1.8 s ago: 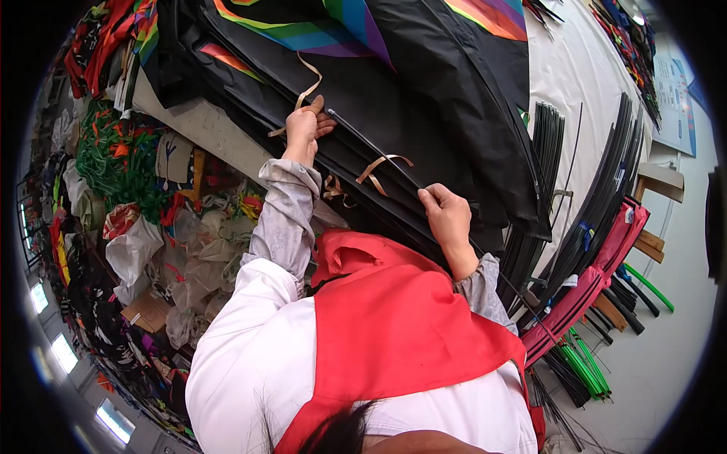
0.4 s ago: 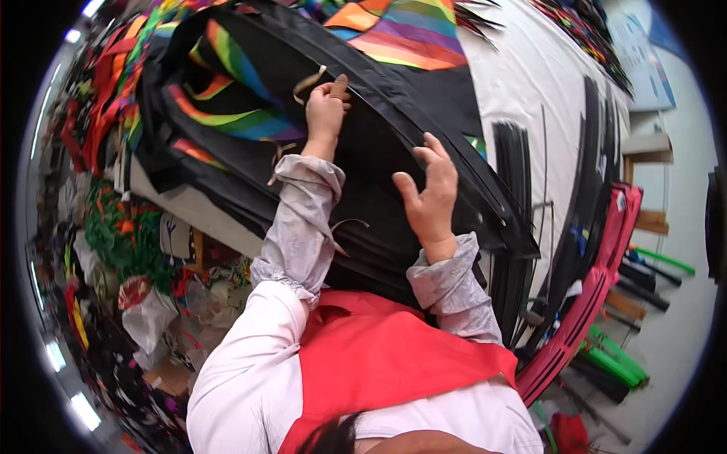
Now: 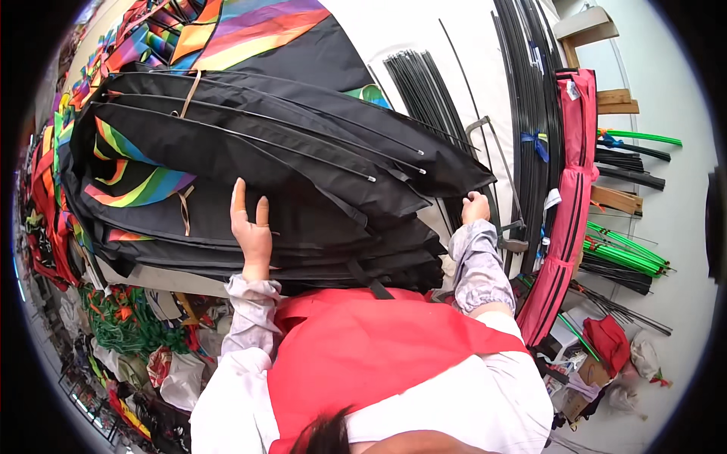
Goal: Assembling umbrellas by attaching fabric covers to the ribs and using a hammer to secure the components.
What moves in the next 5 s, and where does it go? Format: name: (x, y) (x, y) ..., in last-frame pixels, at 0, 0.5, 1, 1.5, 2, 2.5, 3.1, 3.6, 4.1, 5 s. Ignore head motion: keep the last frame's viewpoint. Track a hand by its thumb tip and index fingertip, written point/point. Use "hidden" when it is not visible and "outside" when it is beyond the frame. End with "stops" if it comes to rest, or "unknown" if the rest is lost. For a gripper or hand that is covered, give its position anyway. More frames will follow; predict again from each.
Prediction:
thin black rod with silver tips: hidden hidden hidden (317, 262) (313, 259) (284, 253) (252, 211) (253, 139) stops
black and rainbow fabric cover: (222, 210) (222, 210) (228, 232) (241, 218) (250, 208) (251, 198) (244, 160) (257, 144) stops
black and rainbow fabric cover: hidden hidden hidden hidden hidden hidden hidden (208, 221) (226, 232) (237, 224)
left hand: (261, 199)/(244, 183) (248, 235)/(241, 228) (202, 248)/(205, 245) (197, 234)/(204, 235) (200, 224)/(211, 231) (199, 220)/(207, 228) (180, 179)/(186, 185) (227, 197)/(222, 186) (202, 257)/(206, 258) (212, 234)/(220, 237)
right hand: (469, 196)/(471, 198) (478, 231)/(479, 222) (447, 298)/(444, 298) (404, 295)/(410, 298) (404, 293)/(409, 299) (371, 282)/(378, 292) (325, 249)/(330, 253) (458, 207)/(462, 206) (469, 229)/(470, 224) (415, 305)/(422, 312)

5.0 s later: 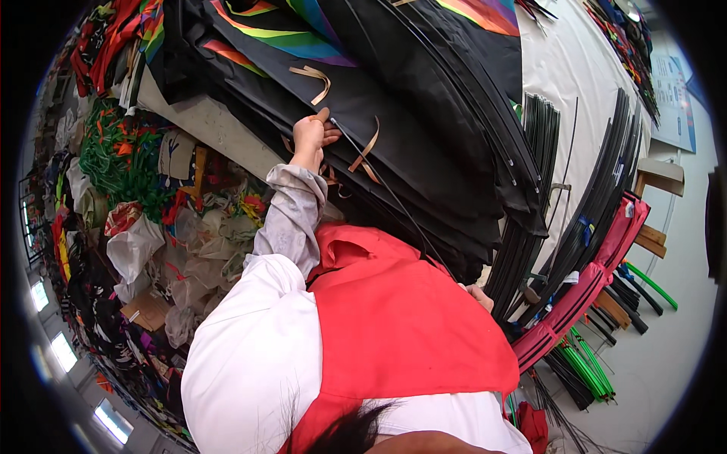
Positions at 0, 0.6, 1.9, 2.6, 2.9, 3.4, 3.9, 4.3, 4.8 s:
thin black rod with silver tips: (400, 204) (395, 166) (307, 71) (274, 47) (277, 46) (282, 51) (284, 52) (281, 54) (292, 65)
black and rainbow fabric cover: (358, 119) (358, 117) (295, 45) (282, 37) (299, 69) (298, 73) (299, 73) (298, 77) (304, 75)
left hand: (326, 110)/(328, 119) (319, 83)/(319, 92) (217, 16)/(227, 21) (212, 1)/(207, 4) (213, 3)/(207, 4) (212, 9)/(209, 8) (217, 9)/(214, 8) (215, 12)/(212, 10) (213, 11)/(208, 13)
right hand: (462, 287)/(461, 296) (446, 219)/(444, 233) (364, 145)/(361, 155) (373, 139)/(373, 148) (385, 134)/(385, 141) (389, 136)/(387, 147) (389, 139)/(387, 150) (392, 140)/(392, 149) (395, 143)/(393, 150)

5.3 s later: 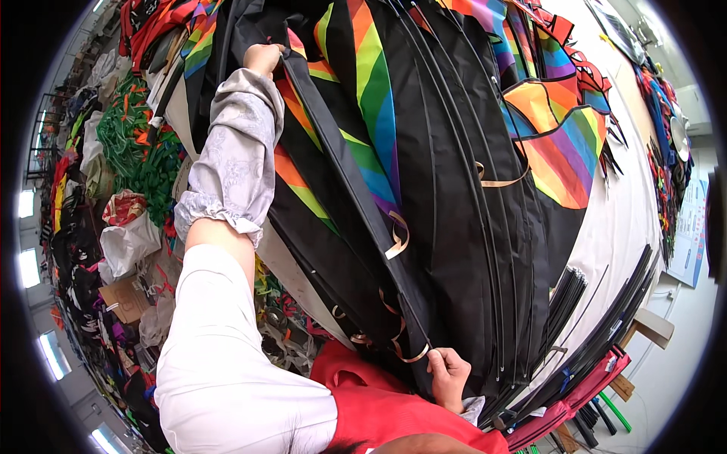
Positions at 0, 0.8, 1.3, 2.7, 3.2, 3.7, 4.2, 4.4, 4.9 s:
thin black rod with silver tips: (357, 207) (360, 203) (347, 214) (409, 352) stops
black and rainbow fabric cover: (363, 199) (368, 197) (358, 205) (420, 348) (424, 353) stops
left hand: (276, 48)/(274, 54) (277, 57)/(274, 50) (271, 68)/(270, 65) (434, 387)/(437, 387) (433, 390)/(434, 393) stops
right hand: (433, 355)/(429, 358) (444, 354)/(442, 356) (418, 340)/(415, 339) (431, 385)/(430, 388) stops

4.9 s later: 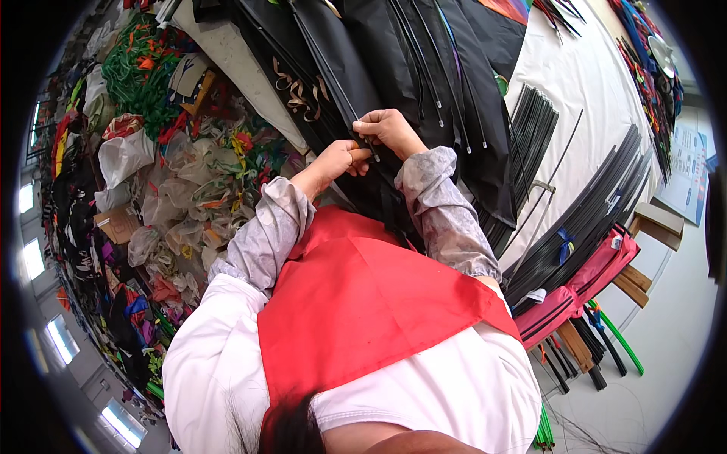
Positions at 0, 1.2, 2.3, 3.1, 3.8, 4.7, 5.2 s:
thin black rod with silver tips: (323, 64) outside outside (328, 14) (309, 56) (384, 26) (369, 26)
black and rainbow fabric cover: (341, 64) (346, 8) (346, 8) (346, 8) (327, 57) (355, 33) (344, 28)
left hand: (367, 154)/(366, 161) (350, 120)/(348, 114) (331, 139)/(330, 131) (318, 67)/(309, 45) (355, 156)/(356, 158) (373, 133)/(375, 135) (369, 144)/(367, 153)
right hand: (357, 126)/(359, 133) (476, 130)/(398, 113) (465, 156)/(382, 122) (371, 110)/(355, 129) (337, 119)/(342, 131) (392, 62)/(383, 74) (378, 77)/(369, 93)

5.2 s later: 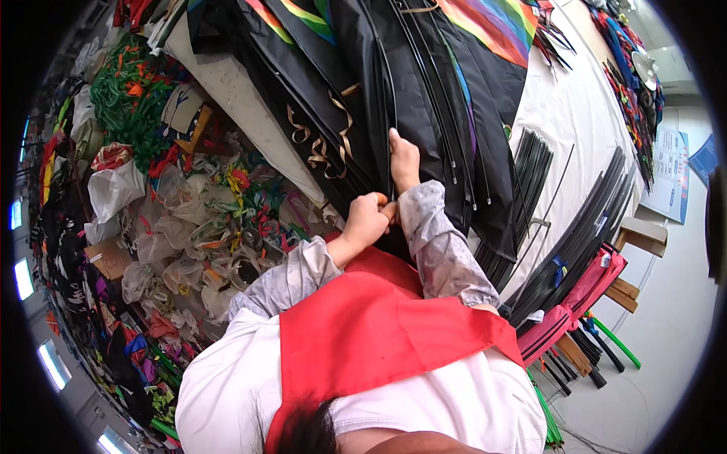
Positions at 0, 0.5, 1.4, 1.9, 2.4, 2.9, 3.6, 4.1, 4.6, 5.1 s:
thin black rod with silver tips: (390, 82) (389, 79) (379, 81) (371, 82) (371, 82) (371, 82) (371, 82) hidden hidden hidden
black and rainbow fabric cover: (375, 91) (374, 86) (364, 77) (353, 81) stops
bundle of thin black rods: (519, 216) (519, 216) (519, 216) (519, 216) (519, 216) (519, 216) (516, 246) (521, 232) (530, 241) (540, 251)
left hand: (395, 207)/(392, 215) (389, 209)/(386, 213) (404, 211)/(400, 205) (401, 208)/(398, 194) (418, 234)/(415, 223) (420, 254)/(421, 243) (473, 273)/(470, 261) (483, 257)/(476, 247) (494, 259)/(488, 253) (508, 279)/(504, 265)
right hand: (397, 135)/(387, 151) (390, 137)/(382, 156) (405, 164)/(409, 169) (478, 286)/(487, 286) (469, 273)/(488, 270) (473, 274)/(489, 275) (479, 273)/(493, 277) (464, 266)/(476, 269) (468, 267)/(474, 268) (476, 267)/(478, 269)

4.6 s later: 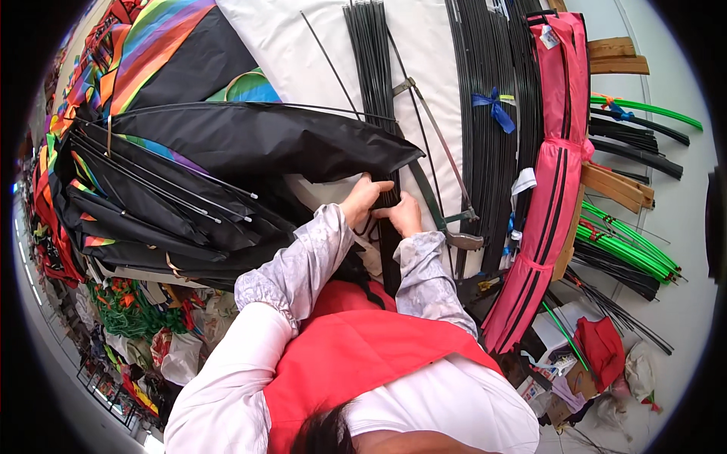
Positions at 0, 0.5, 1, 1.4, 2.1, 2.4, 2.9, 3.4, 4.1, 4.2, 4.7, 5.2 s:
bundle of thin black rods: (381, 142) (396, 145) (420, 159) (427, 174) (275, 295) (141, 333) (136, 358) (106, 321) (81, 299) (76, 294) (75, 255) (73, 251)
metal scissors: (370, 230) (370, 230) (404, 230) (399, 220) (383, 201) (383, 201) (383, 201) hidden hidden hidden hidden hidden
wooden-handled hammer: hidden hidden hidden hidden hidden hidden hidden hidden (72, 274) (72, 274) (80, 253) (75, 252)
left hand: (389, 185)/(384, 180) (411, 201)/(404, 181) (413, 224)/(400, 196) (392, 214)/(392, 211) (372, 239)/(363, 191) (201, 326)/(202, 277) (181, 355)/(173, 336) (160, 330)/(163, 321) (137, 305)/(138, 301) (119, 288)/(120, 285) (96, 257)/(98, 258) (86, 259)/(89, 263)
right hand: (378, 213)/(393, 202) (390, 204)/(400, 199) (419, 218)/(428, 204) (430, 220)/(434, 205) (417, 319)/(418, 297) (334, 338)/(322, 318) (211, 361)/(201, 350) (153, 319)/(147, 311) (125, 299)/(121, 290) (122, 300)/(119, 289) (120, 290)/(122, 281) (118, 287)/(117, 274)

